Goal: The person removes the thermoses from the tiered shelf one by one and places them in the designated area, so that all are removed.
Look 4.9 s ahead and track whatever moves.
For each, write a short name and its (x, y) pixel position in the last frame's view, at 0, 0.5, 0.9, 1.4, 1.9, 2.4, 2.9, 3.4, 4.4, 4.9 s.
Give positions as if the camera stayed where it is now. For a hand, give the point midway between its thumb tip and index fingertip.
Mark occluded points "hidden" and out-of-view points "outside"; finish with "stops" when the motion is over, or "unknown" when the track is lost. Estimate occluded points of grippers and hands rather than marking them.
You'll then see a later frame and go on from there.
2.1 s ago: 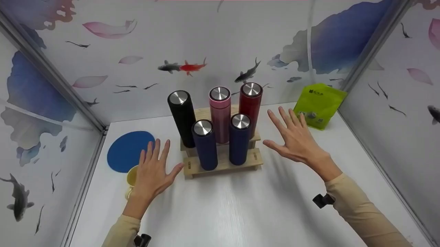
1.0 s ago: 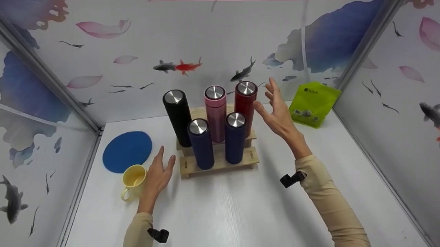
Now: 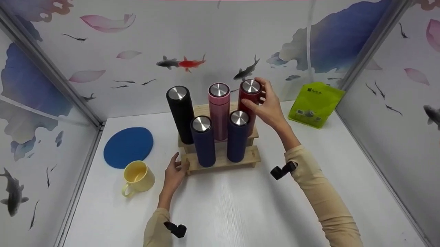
red thermos: (248, 106) (252, 109) (260, 109) (271, 109) (280, 105) (292, 102) (303, 104) (306, 112) (305, 119) (306, 119)
right hand: (251, 91) (256, 95) (268, 94) (286, 92) (301, 88) (314, 87) (321, 89) (319, 94) (317, 103) (317, 105)

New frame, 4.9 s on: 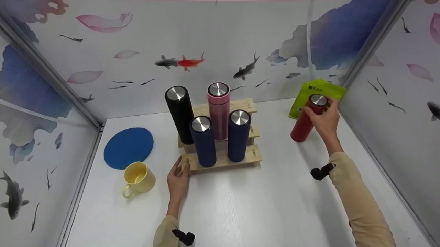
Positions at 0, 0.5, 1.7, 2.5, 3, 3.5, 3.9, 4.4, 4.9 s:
pink thermos: (219, 112) (219, 112) (219, 112) (219, 112) (219, 112) (220, 113) (222, 112) (231, 108) (248, 105)
right hand: (318, 103) (323, 93) (297, 76) (253, 77) (228, 85) (220, 95) (224, 94) (238, 91) (255, 88)

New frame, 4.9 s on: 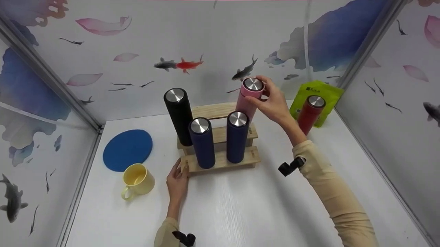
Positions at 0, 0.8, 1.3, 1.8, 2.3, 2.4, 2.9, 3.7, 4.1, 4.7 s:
pink thermos: (246, 106) (271, 101) (284, 105) (286, 116) (285, 120) (285, 121) (283, 121) stops
right hand: (253, 90) (281, 81) (292, 86) (295, 97) (294, 104) (294, 105) (293, 107) (287, 85) (270, 84) (239, 84)

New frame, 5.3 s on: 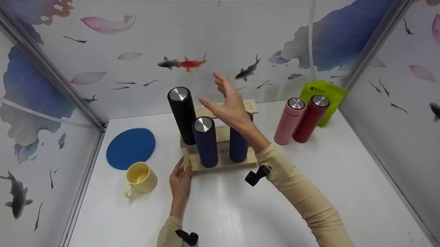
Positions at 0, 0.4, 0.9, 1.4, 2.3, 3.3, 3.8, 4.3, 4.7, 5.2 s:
black thermos: (184, 117) (184, 117) (183, 117) (185, 118) (209, 105) (254, 98) (269, 101) (272, 107) (268, 115) (266, 121)
right hand: (210, 88) (189, 94) (182, 98) (185, 99) (215, 87) (263, 80) (279, 79) (279, 87) (274, 97) (273, 105)

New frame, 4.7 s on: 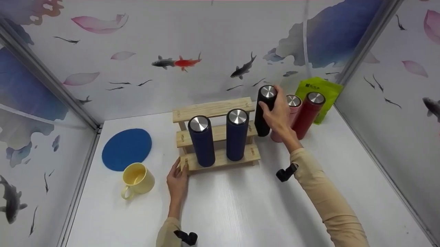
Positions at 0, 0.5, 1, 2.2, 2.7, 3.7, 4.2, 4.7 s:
navy blue thermos: (236, 135) (236, 135) (236, 135) (236, 135) (236, 135) (238, 135) (243, 135) (256, 135)
right hand: (270, 95) (269, 102) (270, 103) (259, 101) (238, 115) (241, 122) (250, 121) (271, 119)

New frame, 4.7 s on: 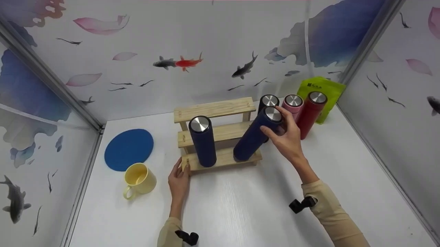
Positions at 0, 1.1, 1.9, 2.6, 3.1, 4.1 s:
navy blue thermos: (256, 135) (300, 134) (311, 136) stops
right hand: (272, 119) (316, 116) (324, 119) (326, 111) (305, 93) (242, 93)

